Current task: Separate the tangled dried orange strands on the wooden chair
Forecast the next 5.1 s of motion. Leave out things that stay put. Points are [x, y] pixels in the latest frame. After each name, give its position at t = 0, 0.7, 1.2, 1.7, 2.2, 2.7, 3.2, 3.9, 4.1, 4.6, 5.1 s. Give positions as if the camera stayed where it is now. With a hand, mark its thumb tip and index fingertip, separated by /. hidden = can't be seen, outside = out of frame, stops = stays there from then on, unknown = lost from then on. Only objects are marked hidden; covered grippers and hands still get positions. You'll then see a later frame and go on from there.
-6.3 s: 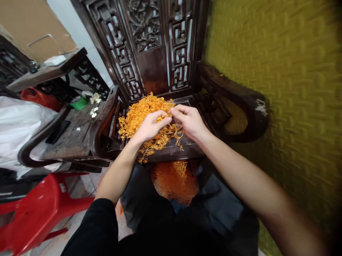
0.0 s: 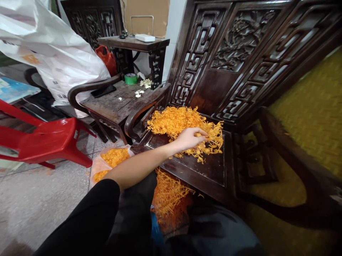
orange branched strand with florets: [212, 138] [209, 135] [211, 141] [216, 149] [228, 170] [233, 177] [219, 171] [253, 166] [225, 177] [245, 172] [216, 170]
left hand: [207, 139]/[208, 136] [209, 142]/[208, 132] [208, 148]/[211, 132] [215, 140]/[212, 135] [222, 145]/[216, 141] [230, 149]/[225, 143] [227, 150]/[224, 140] [209, 158]/[216, 142] [212, 158]/[220, 151] [217, 161]/[226, 149] [224, 151]/[218, 153]

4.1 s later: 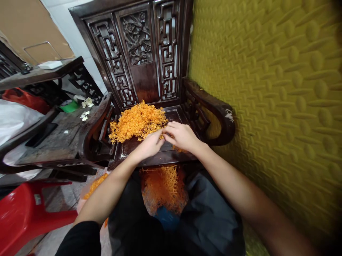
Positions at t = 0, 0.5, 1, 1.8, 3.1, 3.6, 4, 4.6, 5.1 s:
orange branched strand with florets: [177, 146] [187, 134] [165, 146] [168, 135] [167, 140] [168, 143] [170, 150] [175, 140] [173, 140]
left hand: [164, 139]/[168, 130] [166, 138]/[169, 126] [164, 129]/[164, 132] [173, 131]/[168, 135] [170, 133]/[168, 133] [167, 133]/[163, 134] [167, 136]/[164, 137] [155, 127]/[157, 123] [160, 123]/[160, 126]
right hand: [164, 135]/[165, 134] [183, 116]/[181, 116] [170, 125]/[168, 119] [169, 123]/[175, 123] [168, 125]/[170, 123] [165, 128]/[168, 129] [164, 130]/[169, 131] [173, 119]/[178, 121] [164, 125]/[172, 126]

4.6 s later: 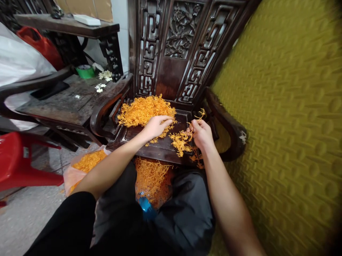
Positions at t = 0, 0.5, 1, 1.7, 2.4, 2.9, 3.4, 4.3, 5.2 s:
orange branched strand with florets: [185, 141] [186, 140] [183, 141] [177, 134] [186, 138] [183, 136] [183, 140] [188, 147] [196, 149]
left hand: [172, 122]/[175, 119] [179, 120]/[177, 123] [157, 107]/[155, 108] [167, 109]/[163, 113] [165, 108]/[162, 112] [186, 136]/[182, 117] [179, 125]/[175, 126] [184, 138]/[181, 130] [154, 92]/[151, 104]
right hand: [192, 120]/[194, 124] [183, 123]/[188, 126] [181, 129]/[189, 129] [184, 125]/[190, 127] [193, 120]/[199, 123] [190, 121]/[194, 123] [190, 122]/[194, 121] [179, 134]/[184, 137] [187, 131]/[189, 134]

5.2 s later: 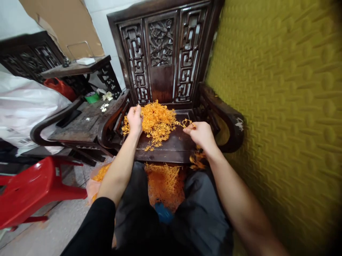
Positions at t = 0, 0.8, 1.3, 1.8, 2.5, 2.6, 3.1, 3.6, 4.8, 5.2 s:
orange branched strand with florets: [194, 146] [185, 138] [179, 129] [189, 141] [178, 141] [180, 144] [189, 137] [188, 132] [170, 134] [167, 133]
left hand: [142, 103]/[143, 112] [160, 108]/[159, 110] [169, 113]/[165, 123] [156, 113]/[152, 116] [178, 123]/[174, 127] [167, 117]/[162, 122] [164, 125]/[164, 122] [172, 131]/[171, 133] [167, 128]/[165, 123] [168, 120]/[164, 124]
right hand: [182, 130]/[185, 132] [183, 117]/[186, 120] [177, 123]/[179, 127] [189, 116]/[191, 117] [178, 121]/[180, 119] [183, 120]/[185, 119] [190, 116]/[194, 112] [206, 106]/[198, 107] [173, 124]/[175, 120] [167, 124]/[169, 123]

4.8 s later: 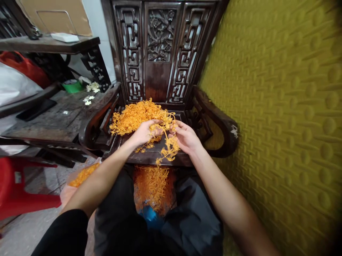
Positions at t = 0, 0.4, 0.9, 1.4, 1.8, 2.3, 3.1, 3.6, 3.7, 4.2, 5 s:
orange branched strand with florets: [168, 138] [164, 136] [172, 137] [172, 139] [168, 143] [168, 145] [171, 138] [170, 143] [170, 144] [181, 138] [173, 143]
left hand: [164, 130]/[162, 124] [166, 122]/[161, 126] [158, 127]/[154, 127] [174, 129]/[168, 131] [172, 126]/[167, 129] [173, 129]/[165, 137] [159, 116]/[160, 113] [165, 120]/[160, 124] [165, 119]/[159, 124] [142, 105]/[137, 113] [175, 135]/[169, 141]
right hand: [173, 128]/[173, 122] [166, 127]/[167, 126] [177, 121]/[176, 124] [176, 121]/[175, 123] [171, 124]/[170, 122] [173, 122]/[171, 127] [179, 121]/[176, 125] [175, 125]/[174, 130] [175, 125]/[174, 130] [191, 120]/[188, 123] [173, 126]/[176, 125]

